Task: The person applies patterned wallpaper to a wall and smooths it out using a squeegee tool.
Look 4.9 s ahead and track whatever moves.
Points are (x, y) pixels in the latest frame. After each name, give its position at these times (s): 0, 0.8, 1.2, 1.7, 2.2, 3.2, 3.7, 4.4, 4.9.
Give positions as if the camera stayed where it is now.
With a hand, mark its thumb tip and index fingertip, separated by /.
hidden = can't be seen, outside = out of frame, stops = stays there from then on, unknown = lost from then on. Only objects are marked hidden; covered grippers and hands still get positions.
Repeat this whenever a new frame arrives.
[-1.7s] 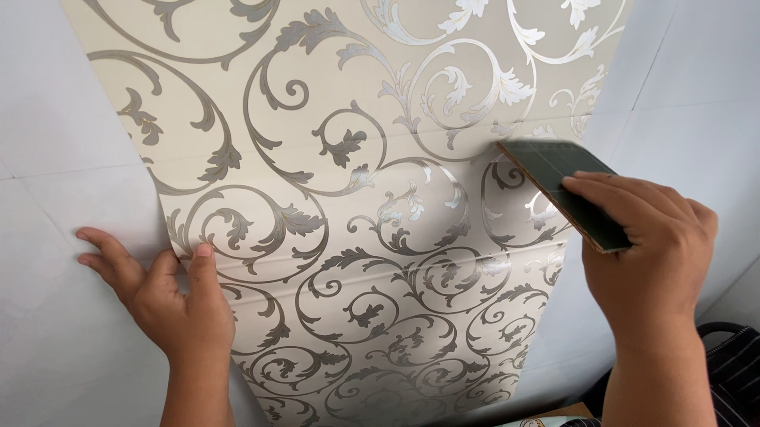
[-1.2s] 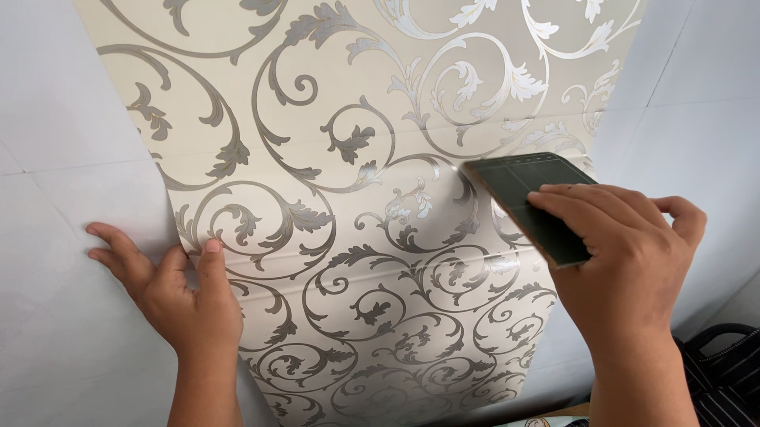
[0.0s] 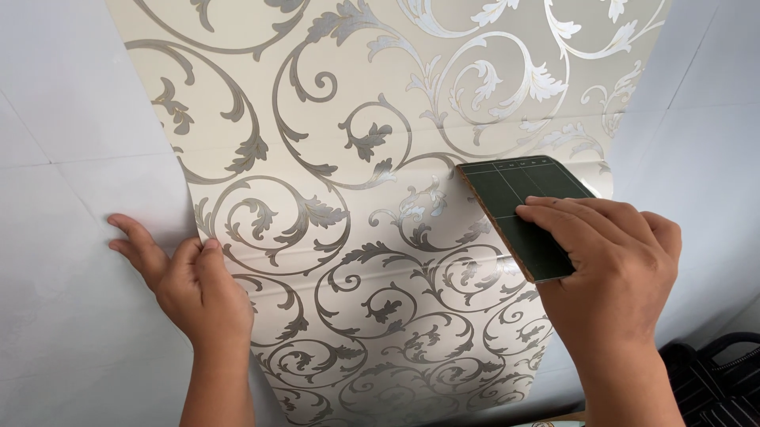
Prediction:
dark green flat squeegee board: (531, 213) (498, 220) (501, 215) (555, 211) (572, 204) (550, 210) (513, 221) (498, 225) (475, 232)
right hand: (531, 223)/(532, 208) (503, 243)/(492, 211) (511, 242)/(497, 206) (563, 230)/(559, 210) (588, 231)/(574, 203) (552, 223)/(549, 208) (519, 254)/(507, 212) (501, 255)/(491, 216) (479, 258)/(472, 222)

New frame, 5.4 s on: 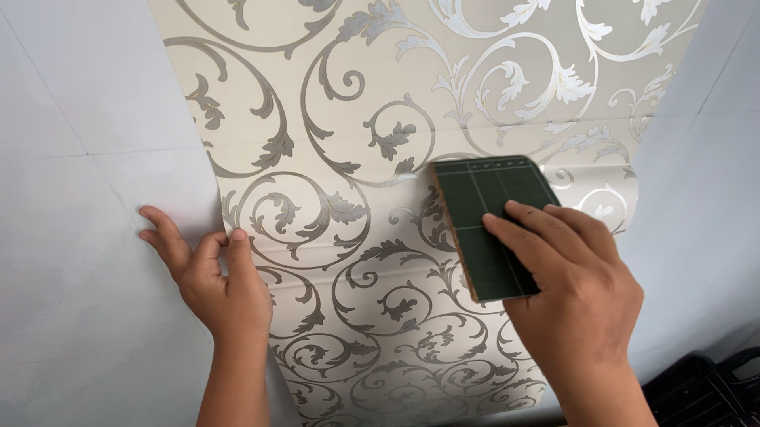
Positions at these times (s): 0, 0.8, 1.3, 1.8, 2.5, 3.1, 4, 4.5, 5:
dark green flat squeegee board: (498, 224) (477, 235) (465, 237) (464, 227) (407, 254) (410, 240) (147, 213) (210, 240) (219, 258)
left hand: (237, 232)/(245, 243) (238, 234)/(246, 244) (240, 234)/(247, 244) (241, 233)/(247, 246) (427, 305)/(446, 268) (509, 395)/(410, 225) (156, 271)/(142, 210) (249, 293)/(240, 223) (223, 310)/(241, 243)
right hand: (501, 247)/(493, 211) (492, 261)/(473, 223) (476, 263)/(458, 224) (484, 256)/(457, 215) (484, 274)/(460, 245) (432, 335)/(419, 263) (629, 222)/(616, 179) (619, 224)/(609, 182) (618, 230)/(614, 181)

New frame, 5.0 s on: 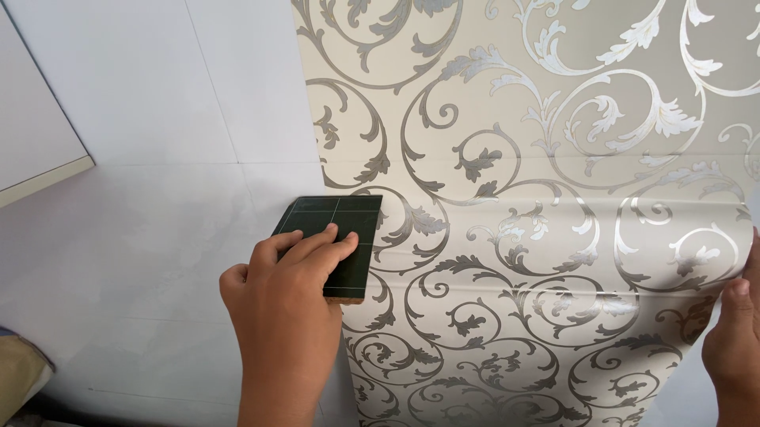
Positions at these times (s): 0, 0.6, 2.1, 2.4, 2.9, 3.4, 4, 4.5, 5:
dark green flat squeegee board: (329, 247) (345, 249) (417, 259) (497, 260) (523, 304) (536, 224) (506, 239) (495, 202) (479, 195)
cream wallpaper strip with silver scrolls: (505, 210) (502, 209) (498, 210) (506, 209) (506, 209) (506, 209) (494, 209) (487, 212) (483, 216)
left hand: (326, 289)/(347, 237) (342, 295)/(369, 237) (418, 299)/(448, 250) (462, 300)/(474, 260) (460, 320)/(487, 294) (301, 221)/(299, 223) (317, 222)/(326, 245) (333, 246)/(332, 255) (329, 242)/(329, 248)
right hand: (732, 278)/(733, 225) (733, 272)/(728, 225) (729, 273)/(745, 226) (648, 287)/(732, 215) (572, 314)/(610, 228) (577, 240)/(545, 217) (543, 255)/(515, 230) (534, 224)/(514, 202) (515, 205)/(504, 177)

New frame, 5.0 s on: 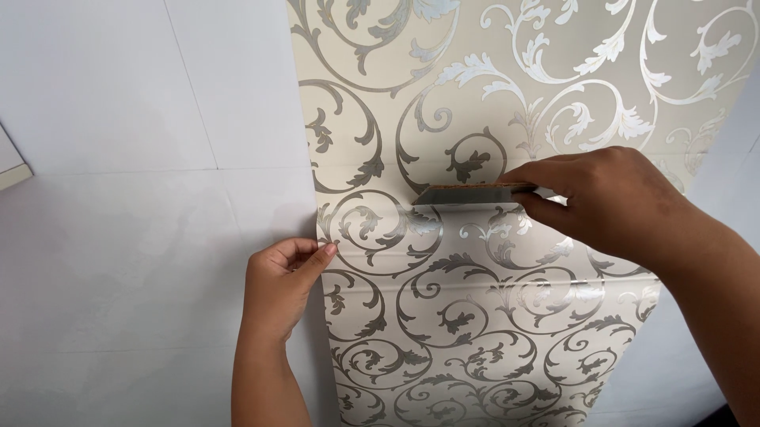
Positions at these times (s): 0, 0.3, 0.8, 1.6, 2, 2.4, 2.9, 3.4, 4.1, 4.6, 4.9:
dark green flat squeegee board: (481, 193) (470, 192) (438, 188) (371, 185) (422, 159) (498, 177) (519, 186) (562, 175) (619, 178) (661, 175) (673, 165)
right hand: (515, 201)/(503, 176) (501, 200)/(488, 173) (466, 195)/(455, 174) (410, 194)/(406, 181) (466, 172)/(449, 156) (535, 181)/(530, 156) (557, 187)/(549, 165) (608, 178)/(601, 155) (670, 175)/(664, 153) (717, 177)/(719, 157) (736, 163)/(737, 145)

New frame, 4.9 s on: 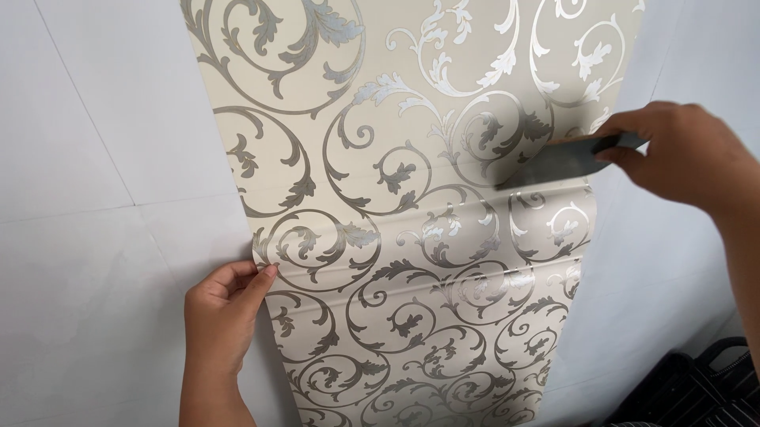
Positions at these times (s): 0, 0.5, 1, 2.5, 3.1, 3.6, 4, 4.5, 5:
dark green flat squeegee board: (564, 160) (558, 171) (553, 170) (386, 183) (309, 195) (267, 227) (344, 190) (564, 197) (556, 213)
left hand: (272, 268)/(269, 267) (271, 269)/(269, 264) (271, 269)/(268, 264) (264, 265)/(267, 266) (263, 267)/(267, 270) (262, 269)/(267, 271) (257, 267)/(259, 263) (349, 253)/(305, 213) (376, 246)/(327, 213)
right hand: (607, 154)/(605, 139) (598, 167)/(598, 149) (591, 168)/(588, 151) (418, 190)/(429, 170) (345, 196)/(358, 184) (303, 216)/(319, 207) (372, 194)/(372, 173) (587, 221)/(593, 213) (580, 218)/(579, 209)

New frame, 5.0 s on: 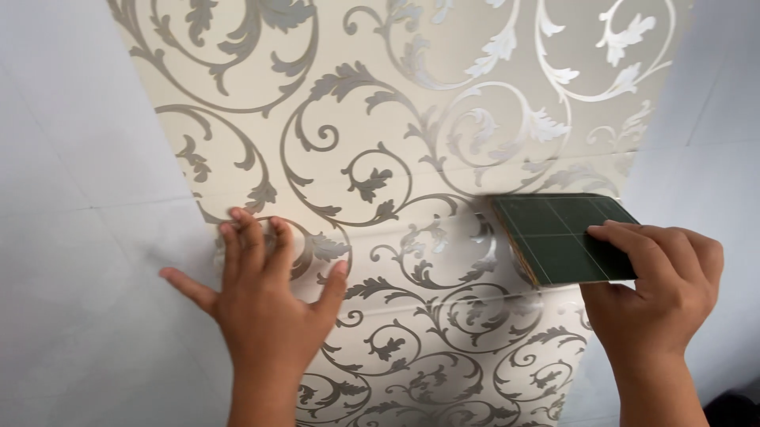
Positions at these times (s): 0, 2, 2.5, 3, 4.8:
dark green flat squeegee board: (570, 238) hidden hidden outside (587, 230)
cream wallpaper strip with silver scrolls: (397, 227) (411, 245) stops

